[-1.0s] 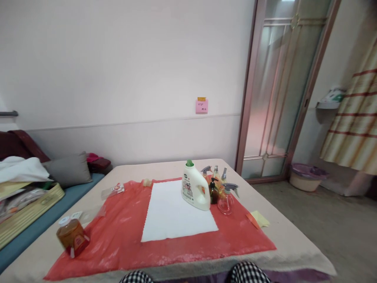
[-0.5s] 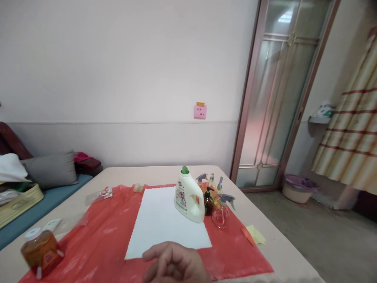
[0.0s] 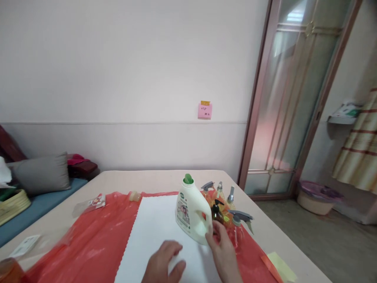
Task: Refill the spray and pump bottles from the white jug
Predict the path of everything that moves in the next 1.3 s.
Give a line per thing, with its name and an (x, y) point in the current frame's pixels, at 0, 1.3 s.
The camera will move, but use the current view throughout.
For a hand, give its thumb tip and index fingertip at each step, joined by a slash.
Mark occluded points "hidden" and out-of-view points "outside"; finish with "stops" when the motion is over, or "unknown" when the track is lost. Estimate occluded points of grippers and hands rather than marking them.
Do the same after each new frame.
white detergent jug: (192, 212) (178, 222)
right hand: (208, 232)/(210, 222) (186, 233)/(182, 236)

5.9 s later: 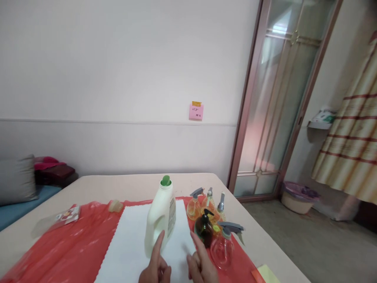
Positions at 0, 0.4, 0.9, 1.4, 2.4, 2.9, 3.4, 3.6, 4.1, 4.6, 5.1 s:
clear pink spray bottle: (223, 252) (223, 252) (223, 252) (223, 252) (223, 252) (223, 252) (218, 252) (211, 255) (190, 265) (169, 270) (177, 278)
gray trigger spray head with tube: (230, 228) (230, 228) (230, 228) (230, 228) (230, 228) (230, 228) (229, 228) (222, 230) (200, 234) (173, 241) (186, 243)
right hand: (189, 252)/(189, 235) (188, 267)/(198, 229) (188, 271)/(192, 230) (186, 266)/(190, 232) unknown

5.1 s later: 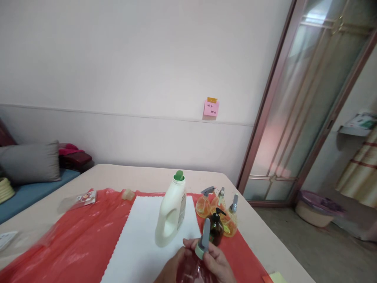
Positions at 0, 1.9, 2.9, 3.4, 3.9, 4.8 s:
clear pink spray bottle: (192, 270) (174, 250) (166, 181) (170, 174) (174, 167) (171, 174)
gray trigger spray head with tube: (204, 238) (263, 233) (248, 233) stops
left hand: (197, 274)/(195, 251) (170, 240)/(172, 246) (164, 175)/(161, 178) unknown
right hand: (206, 253)/(196, 242) (254, 231)/(245, 225) (238, 232)/(226, 229) stops

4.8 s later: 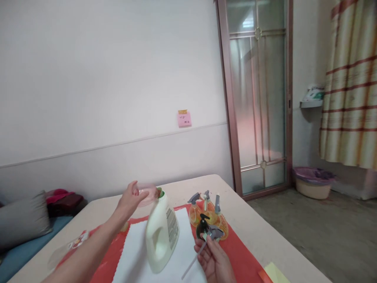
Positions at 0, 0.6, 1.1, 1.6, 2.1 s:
clear pink spray bottle: (147, 195) (156, 271) (169, 277) (166, 278) (170, 281)
gray trigger spray head with tube: (214, 233) (220, 230) (202, 237) (191, 241) (192, 241)
left hand: (147, 190)/(137, 182) (144, 268)/(146, 261) (159, 270)/(157, 262) outside/(153, 266) outside/(156, 258)
right hand: (207, 234)/(203, 236) (215, 229)/(213, 226) (199, 239)/(195, 234) (185, 245)/(181, 243) (188, 242)/(184, 245)

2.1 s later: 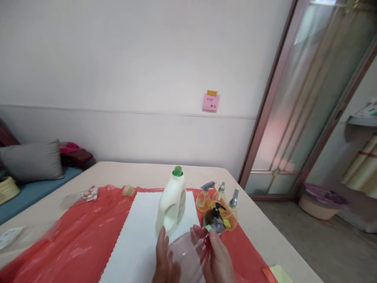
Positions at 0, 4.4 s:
clear pink spray bottle: (187, 257) (134, 210)
gray trigger spray head with tube: (214, 227) (130, 187)
dark green pump bottle: (212, 218) (188, 239)
left hand: (181, 259)/(169, 230) (190, 255)/(179, 228)
right hand: (212, 227)/(203, 228) (203, 218)/(201, 217)

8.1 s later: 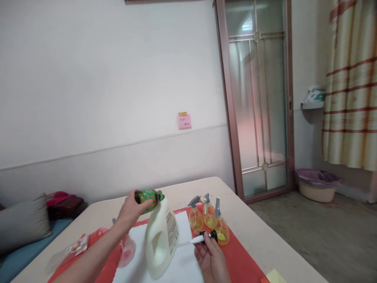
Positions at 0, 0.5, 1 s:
dark green pump bottle: (147, 199) (152, 188) (153, 187)
left hand: (152, 198)/(141, 191) (158, 184)/(150, 176) (158, 181)/(150, 173)

